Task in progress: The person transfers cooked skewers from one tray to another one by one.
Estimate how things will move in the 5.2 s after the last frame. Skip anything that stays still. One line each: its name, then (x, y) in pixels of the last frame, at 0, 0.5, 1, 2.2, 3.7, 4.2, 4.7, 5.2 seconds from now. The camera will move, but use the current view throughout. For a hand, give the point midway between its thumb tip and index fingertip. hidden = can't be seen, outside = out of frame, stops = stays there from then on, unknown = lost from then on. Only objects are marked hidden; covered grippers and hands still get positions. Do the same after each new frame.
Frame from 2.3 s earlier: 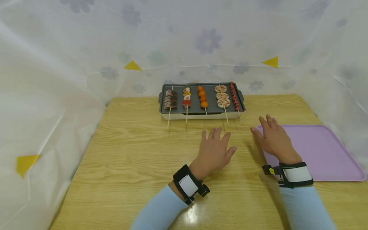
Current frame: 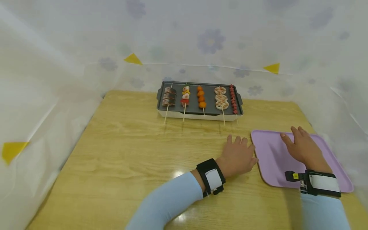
left hand: (257, 154) (263, 156) (263, 158) (267, 158) (262, 161) stops
right hand: (289, 131) (294, 131) (303, 137) (311, 145) (330, 154) unknown

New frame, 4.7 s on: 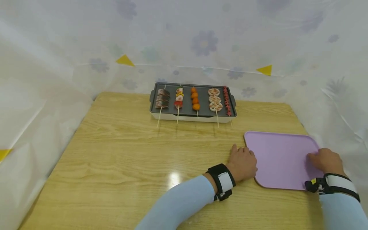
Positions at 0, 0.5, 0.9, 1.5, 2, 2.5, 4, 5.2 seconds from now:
purple plastic tray: (288, 160) (287, 160) (285, 160) (283, 160) (282, 160) (279, 159) (271, 160) (266, 160)
left hand: (256, 162) (255, 163) (253, 164) (249, 165) (247, 165) (245, 165) (237, 163) (232, 163)

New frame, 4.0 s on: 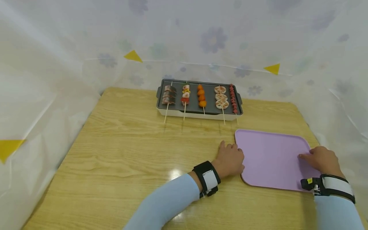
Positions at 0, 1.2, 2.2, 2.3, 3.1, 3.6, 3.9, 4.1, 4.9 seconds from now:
purple plastic tray: (277, 158) (271, 159) (268, 160) (267, 159) (265, 160) (263, 159) (262, 159) (261, 158) (257, 158)
left hand: (243, 160) (237, 161) (233, 164) (232, 164) (228, 164) (227, 164) (225, 164) (224, 164) (219, 163)
right hand: (308, 157) (301, 160) (299, 156) (298, 156) (293, 159) (292, 159) (291, 157) (290, 156) (285, 156)

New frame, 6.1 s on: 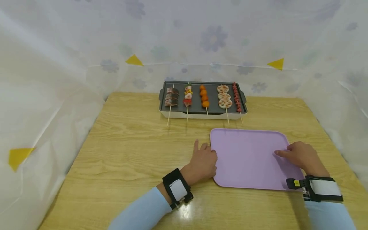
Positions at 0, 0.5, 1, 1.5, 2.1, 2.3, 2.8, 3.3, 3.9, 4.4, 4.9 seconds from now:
purple plastic tray: (254, 158) (248, 157) (242, 157) (240, 157) (236, 156) (235, 156) (231, 156) (228, 156) (224, 156) (221, 155) (217, 155)
left hand: (215, 162) (209, 160) (205, 158) (202, 159) (199, 159) (198, 158) (195, 158) (192, 158) (187, 158) (183, 158) (180, 159)
right hand: (284, 154) (278, 154) (272, 154) (271, 154) (268, 153) (266, 153) (263, 152) (260, 151) (256, 151) (252, 151) (249, 151)

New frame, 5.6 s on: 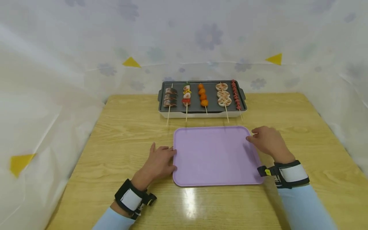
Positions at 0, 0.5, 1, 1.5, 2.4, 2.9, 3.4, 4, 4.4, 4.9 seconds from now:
thin red meat skewer: (236, 95) (236, 95) (236, 96) (235, 96) (246, 99) (249, 121) (244, 143) (243, 152) stops
left hand: (178, 159) (177, 159) (174, 158) (172, 156) (170, 152) (171, 150) stops
right hand: (250, 136) (243, 116) (242, 116) (241, 115) (250, 127) (254, 153) (252, 174) (253, 182) stops

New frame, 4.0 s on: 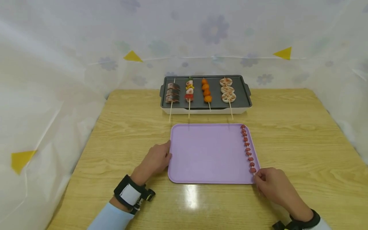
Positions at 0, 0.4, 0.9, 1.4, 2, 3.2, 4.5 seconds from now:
lotus root slice skewer: (228, 90) (228, 90) (228, 90) (228, 90) (228, 90) (228, 91) (235, 106)
right hand: (257, 182) (258, 182) (258, 183) (255, 177) (244, 133) (235, 113) (241, 136)

